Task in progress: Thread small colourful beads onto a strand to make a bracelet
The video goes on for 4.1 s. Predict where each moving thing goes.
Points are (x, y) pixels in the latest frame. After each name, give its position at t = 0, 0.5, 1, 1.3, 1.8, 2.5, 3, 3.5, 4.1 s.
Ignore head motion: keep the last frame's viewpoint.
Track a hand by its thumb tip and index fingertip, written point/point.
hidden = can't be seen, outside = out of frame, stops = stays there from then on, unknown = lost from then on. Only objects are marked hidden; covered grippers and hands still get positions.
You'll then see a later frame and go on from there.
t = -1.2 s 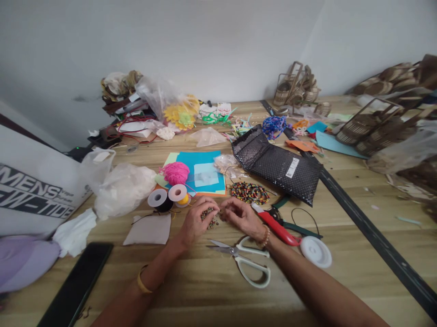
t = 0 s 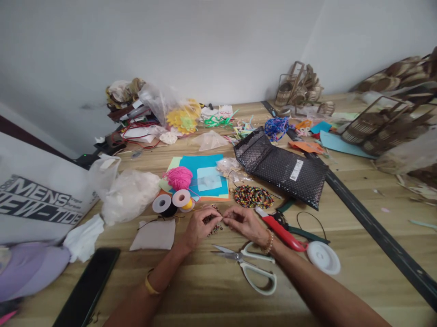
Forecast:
left hand: (222, 217)/(221, 222) (215, 212)/(215, 216) (218, 213)/(223, 212) (218, 215)/(224, 216) (218, 215)/(221, 219) (217, 215)/(217, 215) (217, 216)/(218, 215) (219, 218)/(221, 216) (221, 219)/(222, 218)
right hand: (223, 220)/(224, 222) (226, 215)/(228, 221) (228, 211)/(229, 213) (229, 209)/(230, 210) (231, 208)/(231, 209) (226, 214)/(227, 218) (226, 216)/(227, 220) stops

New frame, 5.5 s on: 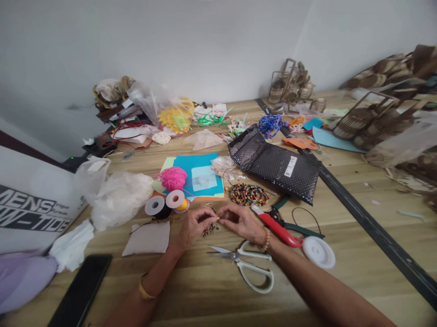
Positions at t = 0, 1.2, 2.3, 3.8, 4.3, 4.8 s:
right hand: (218, 221)/(218, 219) (220, 223)/(218, 221) (223, 211)/(225, 215) (222, 212)/(223, 217) (222, 217)/(223, 221) (221, 217)/(223, 222)

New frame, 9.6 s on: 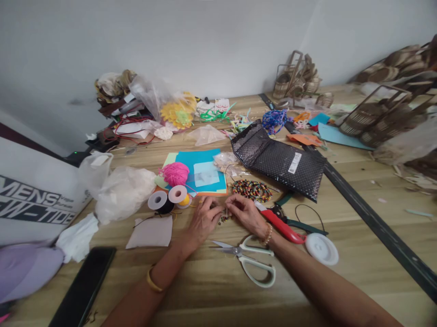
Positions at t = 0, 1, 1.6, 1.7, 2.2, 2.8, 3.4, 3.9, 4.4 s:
left hand: (220, 212)/(225, 212) (217, 206)/(217, 208) (219, 208)/(219, 211) (219, 208)/(218, 212) (220, 208)/(219, 213) (220, 207)/(219, 213) (220, 208)/(219, 213) stops
right hand: (226, 205)/(227, 207) (224, 209)/(225, 213) (223, 211)/(225, 215) (223, 212)/(225, 215) (223, 212)/(224, 215) (223, 212)/(225, 216) (223, 212)/(225, 216) (222, 212)/(225, 214) (222, 212)/(226, 212)

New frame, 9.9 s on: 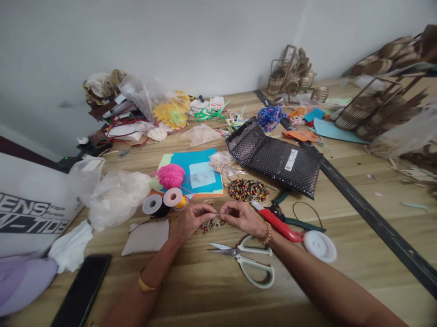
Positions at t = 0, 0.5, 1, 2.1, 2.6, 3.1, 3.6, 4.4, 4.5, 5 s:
right hand: (218, 217)/(222, 220) (218, 218)/(221, 220) (217, 220)/(222, 218) (221, 220)/(221, 219) (222, 227)/(226, 227) (234, 234)/(236, 240) (241, 215)/(243, 221) (234, 207)/(235, 210) (231, 208)/(232, 211) (223, 214)/(223, 218)

